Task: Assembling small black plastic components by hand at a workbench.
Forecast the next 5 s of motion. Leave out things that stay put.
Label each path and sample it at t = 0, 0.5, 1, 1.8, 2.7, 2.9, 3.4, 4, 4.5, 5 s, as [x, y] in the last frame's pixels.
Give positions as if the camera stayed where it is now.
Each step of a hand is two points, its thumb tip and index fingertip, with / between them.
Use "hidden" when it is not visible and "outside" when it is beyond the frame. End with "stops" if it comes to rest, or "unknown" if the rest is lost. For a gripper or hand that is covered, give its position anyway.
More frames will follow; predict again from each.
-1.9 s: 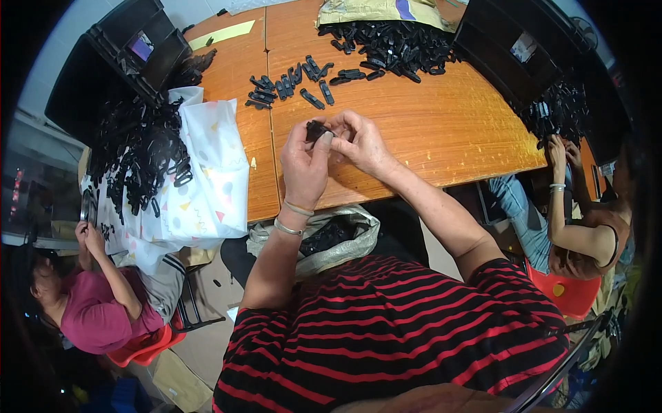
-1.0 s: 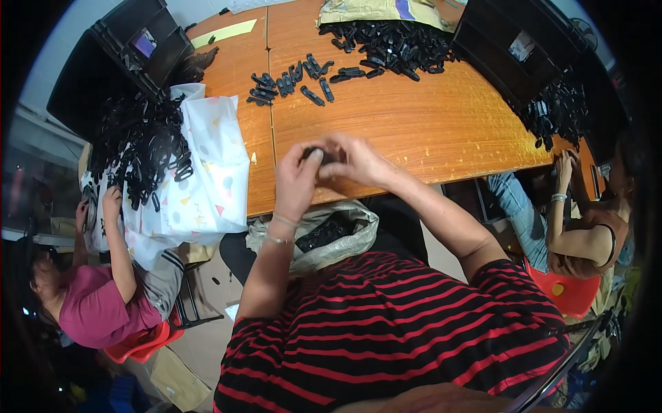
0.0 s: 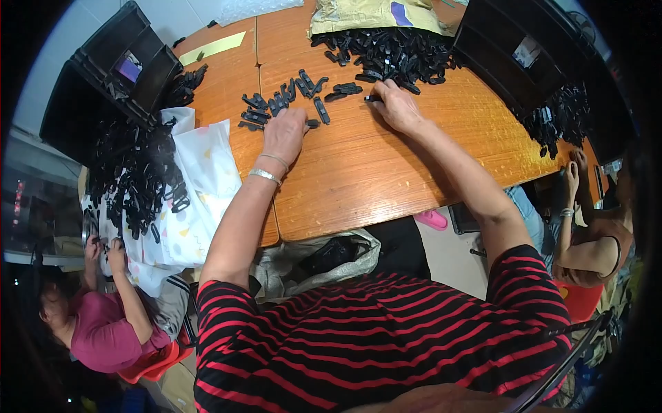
black plastic clip lever: [307, 123] [322, 144] [314, 148] [314, 150] [330, 249] hidden hidden hidden hidden hidden
black plastic clip cover: [373, 98] [338, 151] [335, 150] [320, 157] [331, 251] hidden hidden hidden hidden hidden
black plastic clip lever: [250, 126] [250, 126] [250, 126] [250, 126] [250, 126] [250, 126] [264, 137] [312, 143] [305, 148] [303, 159]
black plastic clip cover: [350, 91] [350, 91] [350, 91] [350, 91] [350, 91] [350, 91] [349, 89] [326, 122] [317, 147] [311, 155]
left hand: [304, 126]/[303, 119] [328, 148]/[315, 133] [323, 153]/[316, 135] [327, 157]/[313, 133] [272, 156]/[271, 147] [250, 134]/[252, 120] [266, 141]/[258, 138] [313, 144]/[311, 130] [318, 151]/[312, 133] [319, 159]/[311, 145]
right hand: [376, 101]/[376, 94] [340, 147]/[335, 131] [338, 152]/[336, 137] [326, 153]/[330, 134] [338, 256]/[339, 238] [341, 262]/[337, 242] [354, 94]/[354, 87] [336, 130]/[341, 122] [326, 152]/[326, 140] [315, 164]/[320, 142]

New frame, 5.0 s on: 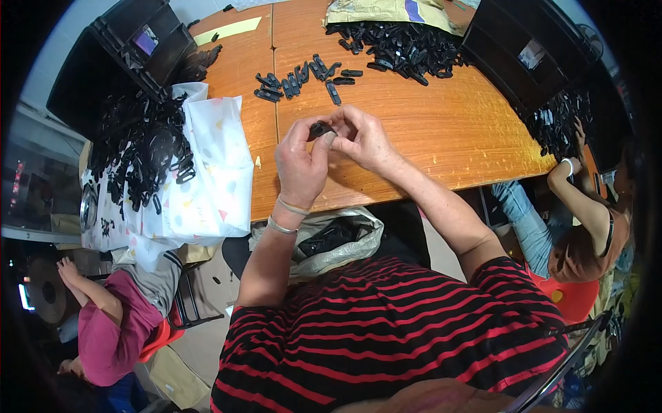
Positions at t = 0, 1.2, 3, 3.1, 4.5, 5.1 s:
black plastic clip lever: [266, 96] [270, 106] [307, 132] [306, 131] hidden hidden
black plastic clip cover: [343, 81] [342, 81] [313, 130] [313, 129] hidden hidden
black plastic clip lever: [271, 91] [271, 91] [271, 91] [271, 91] [277, 103] [283, 109]
black plastic clip cover: [352, 73] [352, 73] [352, 73] [352, 73] [352, 73] [355, 93]
left hand: [331, 134]/[325, 119] [266, 106]/[262, 101] [320, 131]/[313, 116] [320, 132]/[313, 118] [267, 104]/[267, 98] [278, 115]/[275, 106]
right hand: [326, 140]/[332, 120] [344, 88]/[346, 82] [317, 136]/[323, 118] [318, 138]/[323, 120] [354, 77]/[354, 74] [357, 97]/[359, 92]

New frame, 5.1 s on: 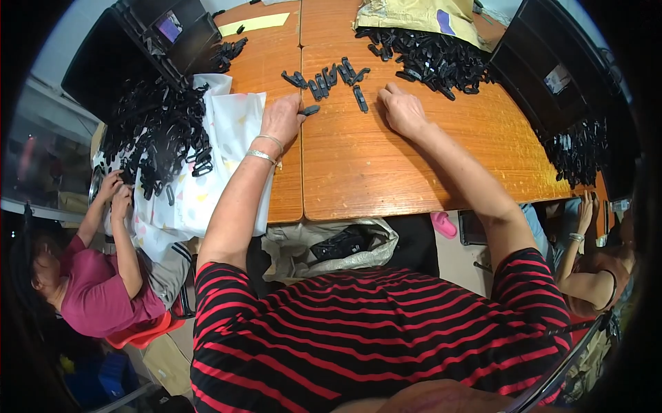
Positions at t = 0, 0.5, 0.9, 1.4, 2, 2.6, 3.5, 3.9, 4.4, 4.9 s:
black plastic clip lever: [308, 110] [328, 133] [348, 154] [341, 152] [341, 152] [339, 162] [333, 231] hidden hidden hidden
black plastic clip cover: [382, 101] [379, 128] [358, 145] [355, 148] [356, 149] [348, 156] [341, 228] hidden hidden hidden
left hand: [301, 116]/[299, 106] [338, 142]/[329, 135] [353, 156]/[351, 132] [345, 154]/[345, 133] [349, 156]/[343, 130] [351, 163]/[345, 139] [332, 247]/[327, 232] [344, 288]/[336, 290] [340, 293]/[336, 293] [322, 129]/[321, 120]
right hand: [382, 105]/[385, 100] [378, 136]/[389, 131] [359, 151]/[367, 140] [357, 154]/[359, 141] [358, 158]/[363, 146] [347, 165]/[351, 145] [343, 235]/[348, 218] [353, 259]/[354, 250] [349, 249]/[345, 238] [363, 248]/[347, 231]

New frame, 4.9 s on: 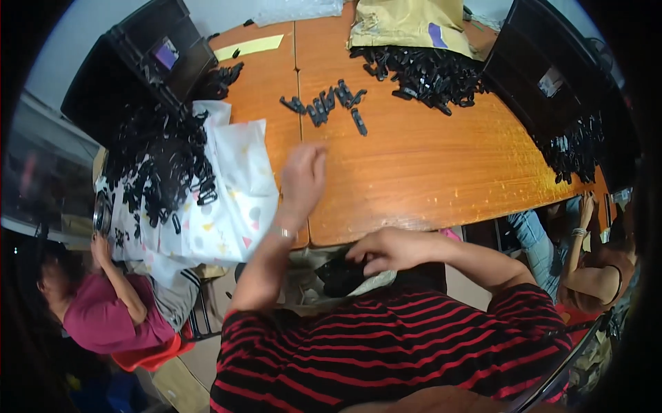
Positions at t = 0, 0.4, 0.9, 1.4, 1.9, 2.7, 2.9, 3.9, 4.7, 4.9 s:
black plastic clip lever: hidden hidden [336, 129] [340, 142] [349, 154] [351, 166] [350, 169] [347, 179] hidden hidden
black plastic clip cover: [401, 95] [401, 95] [403, 116] [408, 156] [378, 161] [373, 169] [371, 172] [366, 190] hidden hidden
black plastic clip lever: [359, 122] [359, 122] [359, 122] [359, 122] [359, 122] [359, 122] [359, 122] [359, 122] [381, 158] [373, 166]
bunch of black plastic clip levers: [322, 105] [333, 98] [360, 120] stops
left hand: [322, 154]/[320, 145] [344, 100]/[324, 86] [346, 141]/[340, 118] [342, 145]/[337, 138] [360, 163]/[344, 145] [359, 172]/[355, 158] [361, 174]/[356, 157] [357, 183]/[355, 168] [370, 186]/[369, 175] [375, 167]/[375, 158]
right hand: [369, 269]/[352, 252] [408, 114]/[408, 106] [400, 119]/[403, 112] [408, 159]/[414, 152] [374, 165]/[380, 156] [373, 171]/[373, 158] [369, 175]/[370, 162] [356, 193]/[362, 177] [385, 158]/[385, 152] [378, 165]/[380, 161]

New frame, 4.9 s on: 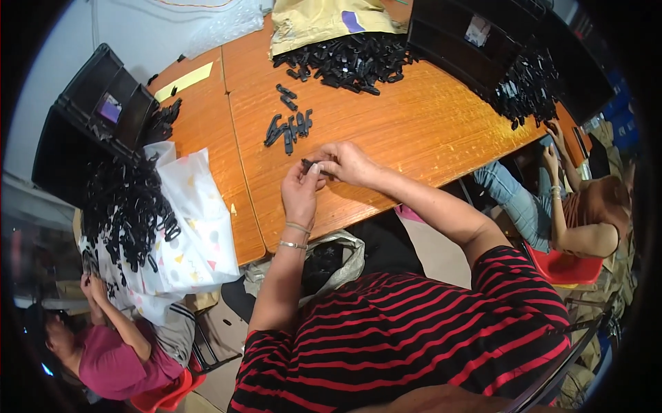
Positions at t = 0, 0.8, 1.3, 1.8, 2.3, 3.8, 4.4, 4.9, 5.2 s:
black plastic clip lever: [311, 165] [315, 170] [302, 176] [300, 180] [300, 187] hidden hidden hidden hidden
black plastic clip cover: hidden [335, 142] [319, 169] [314, 174] [310, 179] hidden hidden hidden hidden
black plastic clip lever: [289, 142] [289, 142] [289, 142] [289, 142] [289, 142] [288, 141] [283, 172] [279, 174] [274, 178]
black plastic clip cover: hidden hidden hidden hidden hidden [353, 125] [300, 163] [295, 166] [288, 171]
left hand: [315, 166]/[314, 157] [314, 169]/[314, 157] [311, 174]/[309, 159] [320, 179]/[308, 161] [317, 183]/[311, 171] [287, 147]/[279, 145] [293, 173]/[284, 159] [292, 175]/[276, 157] [293, 177]/[268, 156]
right hand: [318, 163]/[320, 159] [338, 147]/[333, 141] [326, 175]/[326, 161] [325, 179]/[322, 167] [316, 189]/[314, 170] [350, 126]/[352, 123] [304, 172]/[301, 157] [303, 170]/[295, 158] [300, 174]/[291, 160]

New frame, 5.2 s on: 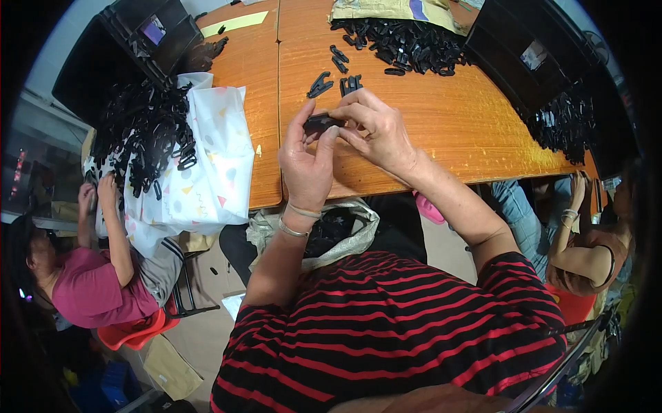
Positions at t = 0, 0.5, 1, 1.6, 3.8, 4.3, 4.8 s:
black plastic clip lever: [343, 88] [343, 88] [343, 88] [343, 88] [337, 120] [335, 137] hidden
black plastic clip cover: [394, 71] [394, 71] [394, 71] [392, 75] [353, 113] [353, 133] hidden
left hand: [334, 129]/[314, 103] [331, 133]/[321, 109] [325, 208]/[326, 198] [342, 101]/[335, 89] [343, 125]/[336, 109] [340, 141]/[334, 121] [322, 229]/[323, 222]
right hand: [340, 129]/[336, 113] [333, 137]/[340, 118] [351, 169]/[354, 158] [393, 76]/[392, 74] [348, 133]/[349, 110] [343, 150]/[351, 131] [373, 109]/[375, 102]

